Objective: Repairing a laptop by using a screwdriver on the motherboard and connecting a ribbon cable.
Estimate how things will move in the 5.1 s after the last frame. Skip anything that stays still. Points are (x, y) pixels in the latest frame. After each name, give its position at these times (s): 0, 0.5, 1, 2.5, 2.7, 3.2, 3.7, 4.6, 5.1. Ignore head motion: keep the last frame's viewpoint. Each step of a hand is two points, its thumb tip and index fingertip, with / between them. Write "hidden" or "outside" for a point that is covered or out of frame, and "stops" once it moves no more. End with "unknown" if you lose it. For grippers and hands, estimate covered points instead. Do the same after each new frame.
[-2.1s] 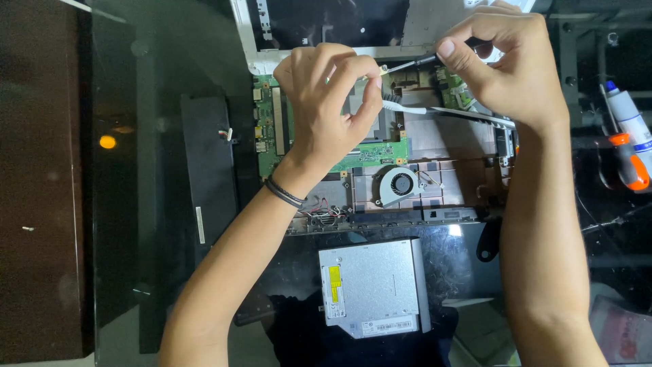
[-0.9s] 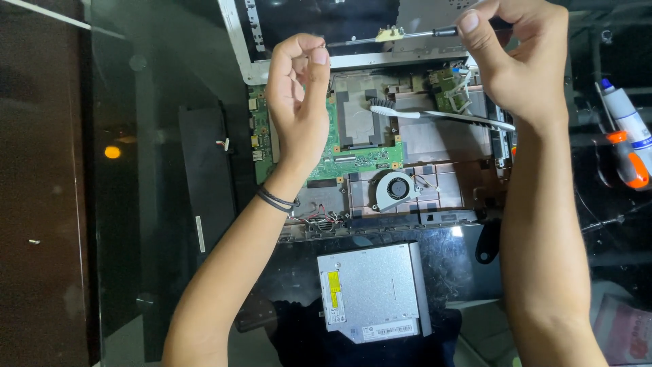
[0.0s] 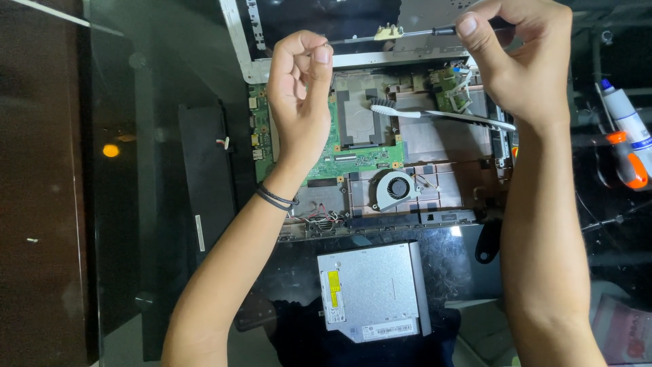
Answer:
black precision screwdriver with blue cap: (436, 32) (437, 24) (446, 9) (407, 47) (400, 49) (355, 37) (333, 25) (335, 24) (337, 30)
left hand: (325, 58)/(325, 46) (322, 58)/(324, 51) (319, 63)/(329, 53) (327, 111)/(312, 83) (328, 110)/(312, 82) (328, 111)/(308, 85) (328, 112)/(311, 85) (322, 103)/(326, 73) (325, 96)/(326, 72)
right hand: (463, 15)/(464, 40) (482, 14)/outside unknown

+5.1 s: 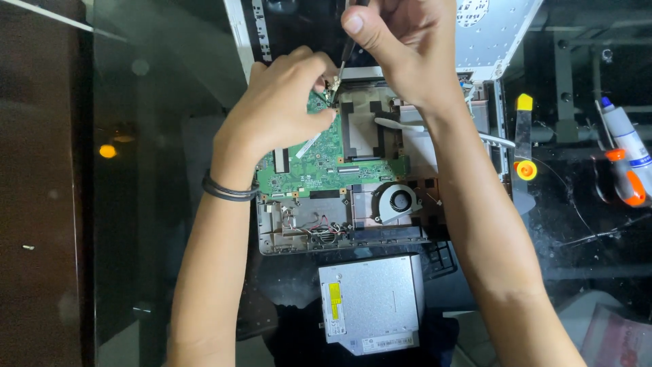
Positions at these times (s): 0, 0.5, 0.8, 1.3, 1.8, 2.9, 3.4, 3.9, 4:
left hand: (331, 109)/(332, 86) (350, 43)/(337, 54) (336, 48)/(356, 53) (349, 49)/(328, 71) (353, 62)/(350, 57) (351, 46)/(343, 55) (356, 51)/(339, 68) (361, 51)/(329, 75) (355, 54)/(344, 73)
right hand: (349, 13)/(365, 30) (348, 14)/(344, 14) (347, 16)/(349, 14) (354, 13)/(344, 10) (349, 15)/(353, 19) (337, 8)/(352, 31) (348, 8)/(360, 16) (349, 12)/(358, 16) (355, 16)/(345, 6)

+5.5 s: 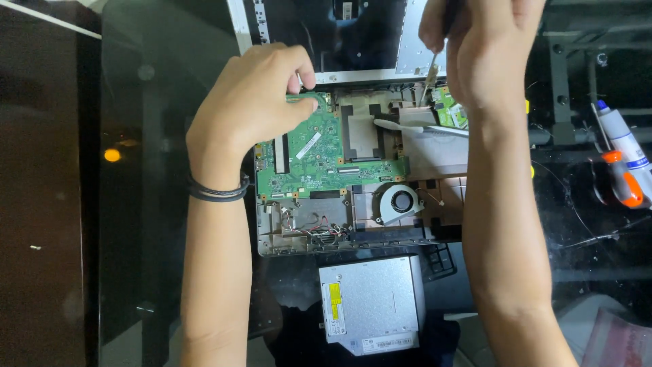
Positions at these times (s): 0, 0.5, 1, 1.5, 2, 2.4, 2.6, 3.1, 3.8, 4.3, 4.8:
black precision screwdriver with blue cap: (443, 36) (344, 96) (346, 98) (344, 97) (345, 99) (346, 98) (348, 98) (348, 97) (355, 95) stops
thin black cable: (320, 98) (325, 99) (327, 100) (329, 101) (329, 100) (329, 102) (330, 102) (332, 103) (333, 101) hidden hidden
left hand: (311, 99)/(308, 86) (315, 112)/(311, 99) (323, 92)/(320, 94) (321, 89)/(308, 90) (312, 94)/(328, 94) (312, 102)/(331, 97) (311, 102)/(333, 97) (311, 98)/(331, 95) (308, 99)/(329, 94) (312, 100)/(319, 124) (323, 106)/(329, 127)
right hand: outside/(437, 37) (340, 101)/(334, 100) (352, 95)/(341, 97) (351, 93)/(341, 95) (354, 99)/(342, 92) (357, 96)/(343, 92) stops

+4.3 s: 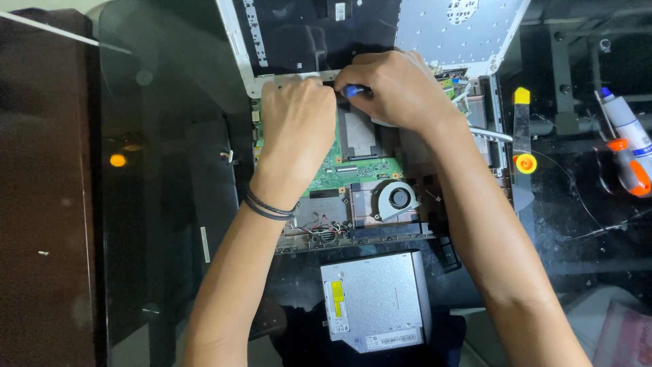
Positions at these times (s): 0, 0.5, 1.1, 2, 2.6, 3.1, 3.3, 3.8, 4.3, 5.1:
black precision screwdriver with blue cap: (349, 92) (350, 93) (355, 107) (362, 131) stops
white and grey toothbrush: (478, 131) (478, 131) (478, 131) (478, 131) (478, 131) (478, 131) (478, 131) (466, 125) (454, 108) (453, 107)
left hand: (308, 99)/(316, 122) (320, 104)/(326, 126) (310, 103)/(317, 111) (310, 92)/(313, 107) (310, 95)/(318, 103) (309, 95)/(315, 105) (313, 97)/(315, 108) (313, 86)/(297, 70) (294, 87)/(288, 81) (314, 88)/(306, 89)
right hand: (354, 87)/(342, 90) (354, 90)/(342, 90) (332, 112)/(365, 118) (351, 102)/(346, 96) (348, 85)/(337, 94) (340, 81)/(346, 99) (342, 79)/(349, 98) (341, 84)/(342, 89) (342, 91)/(335, 92) (349, 82)/(341, 93)

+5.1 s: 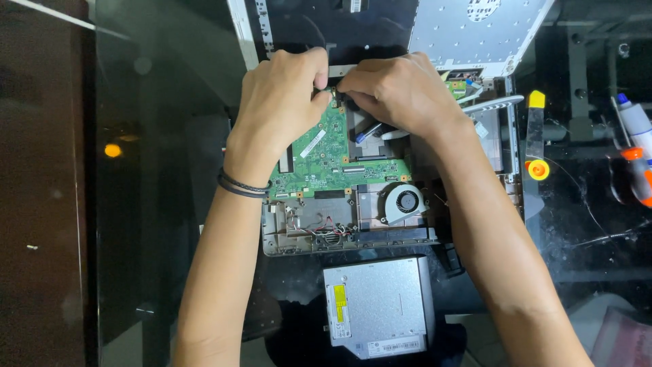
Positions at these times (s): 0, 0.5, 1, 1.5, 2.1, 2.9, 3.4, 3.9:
left hand: (322, 86)/(314, 86) (327, 83)/(314, 76) (329, 85)/(314, 74) (330, 100)/(333, 92) (329, 101)/(332, 95) (322, 102)/(331, 101) (321, 103)/(331, 100) (319, 107)/(330, 100)
right hand: (359, 81)/(350, 92) (351, 85)/(347, 88) (359, 85)/(347, 88) (367, 80)/(354, 92) (359, 90)/(348, 89) (354, 91)/(350, 95) stops

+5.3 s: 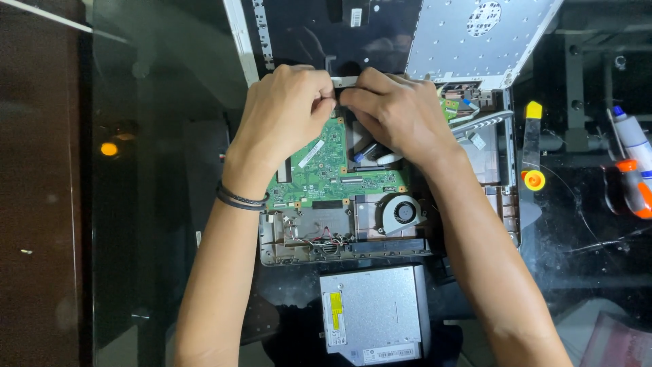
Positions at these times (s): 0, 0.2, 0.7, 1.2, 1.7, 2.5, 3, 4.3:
white and grey toothbrush: (459, 128) (459, 128) (459, 128) (459, 128) (459, 128) (442, 149) (449, 148) (449, 148)
left hand: (323, 94)/(318, 112) (323, 102)/(326, 103) (327, 101)/(323, 110) (325, 102)/(323, 116) (319, 100)/(322, 119) (323, 105)/(332, 102) (319, 103)/(326, 106) (317, 98)/(317, 119)

